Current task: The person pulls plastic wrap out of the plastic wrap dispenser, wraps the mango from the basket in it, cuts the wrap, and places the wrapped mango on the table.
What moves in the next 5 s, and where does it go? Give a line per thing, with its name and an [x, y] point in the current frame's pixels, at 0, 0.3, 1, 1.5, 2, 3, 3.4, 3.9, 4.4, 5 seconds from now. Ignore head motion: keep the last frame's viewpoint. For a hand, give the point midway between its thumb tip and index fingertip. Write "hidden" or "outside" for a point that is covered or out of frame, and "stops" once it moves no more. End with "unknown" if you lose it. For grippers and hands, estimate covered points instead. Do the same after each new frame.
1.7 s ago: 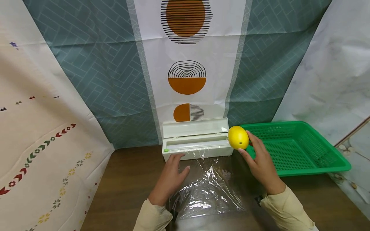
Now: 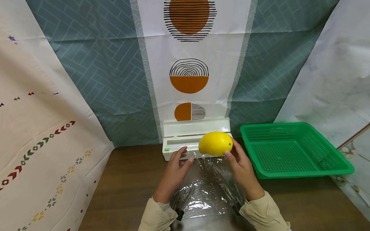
yellow mango: [216, 144] [213, 146] [206, 150] [203, 149] [200, 151] [201, 155] [201, 157] [201, 159] stops
left hand: [188, 153] [190, 151] [193, 153] [187, 151] [184, 153] [184, 159] [185, 160] [185, 162] stops
right hand: [225, 145] [225, 147] [219, 150] [220, 147] [216, 150] [214, 155] [214, 156] [214, 158] [214, 160] [213, 162]

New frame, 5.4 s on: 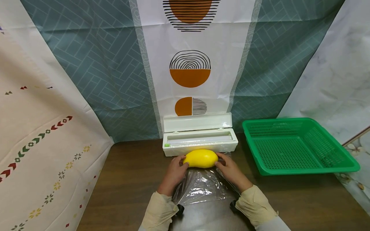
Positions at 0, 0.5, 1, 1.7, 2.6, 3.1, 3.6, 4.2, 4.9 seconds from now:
left hand: [185, 160] [184, 161] [179, 159] [173, 160] [175, 184] [176, 201] [174, 202] [175, 204] [174, 200]
right hand: [214, 159] [214, 158] [216, 157] [218, 156] [229, 174] [234, 190] [238, 195] [238, 197] [238, 191]

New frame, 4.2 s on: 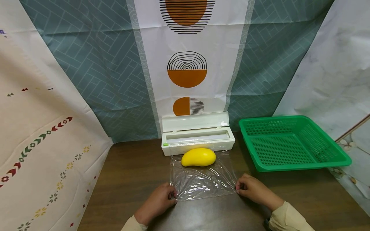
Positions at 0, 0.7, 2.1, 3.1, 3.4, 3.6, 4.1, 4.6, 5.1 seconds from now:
clear plastic wrap sheet: [203, 175] [203, 173] [201, 163] [201, 158] stops
left hand: [174, 201] [173, 197] [169, 172] [168, 156] [168, 153] [168, 152] [168, 149] stops
right hand: [236, 193] [236, 187] [234, 165] [230, 152] [229, 149] [229, 148] [227, 145] stops

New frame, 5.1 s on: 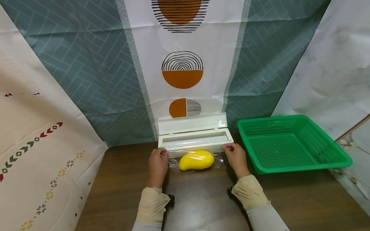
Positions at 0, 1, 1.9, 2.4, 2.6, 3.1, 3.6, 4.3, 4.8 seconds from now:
left hand: [165, 152] [166, 157] [166, 158] [166, 158] [165, 158] [160, 155] [192, 158] [192, 161] [190, 162]
right hand: [223, 147] [222, 153] [220, 148] [198, 159] [198, 159] [199, 160] stops

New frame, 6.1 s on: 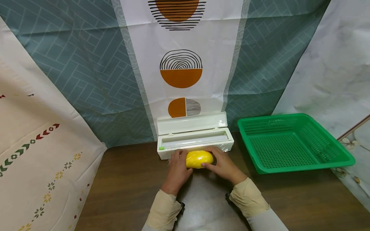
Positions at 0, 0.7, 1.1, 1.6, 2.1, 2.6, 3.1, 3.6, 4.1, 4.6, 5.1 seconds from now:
yellow mango: [197, 159] [196, 158] [197, 159] [197, 158] [197, 157] [196, 152] [195, 149] [192, 149] [192, 148] stops
clear plastic wrap sheet: [197, 160] [196, 158] [197, 159] [197, 158] [197, 157] [197, 153] [196, 151] [192, 149] [192, 148] stops
left hand: [189, 161] [190, 161] [190, 159] [189, 160] [189, 160] [185, 155] [185, 153] [184, 151] [181, 148] stops
right hand: [202, 158] [199, 158] [199, 159] [199, 159] [201, 156] [203, 152] [204, 148] [196, 151] [196, 148] stops

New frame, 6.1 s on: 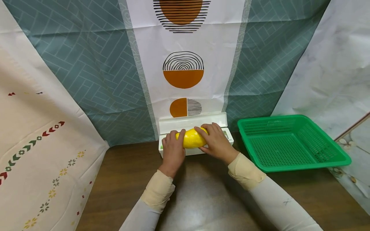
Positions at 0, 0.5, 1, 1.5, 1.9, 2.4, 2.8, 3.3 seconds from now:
yellow mango: [192, 138] [191, 134] [190, 131] [190, 130] [190, 128] [190, 127] [190, 125] [190, 123]
clear plastic wrap sheet: [192, 138] [191, 134] [190, 131] [190, 130] [190, 128] [190, 127] [190, 125] [190, 123]
left hand: [182, 139] [181, 134] [180, 132] [180, 130] [180, 128] [180, 127] [180, 125] [180, 122]
right hand: [196, 138] [196, 134] [195, 132] [195, 129] [196, 128] [196, 127] [196, 125] [196, 122]

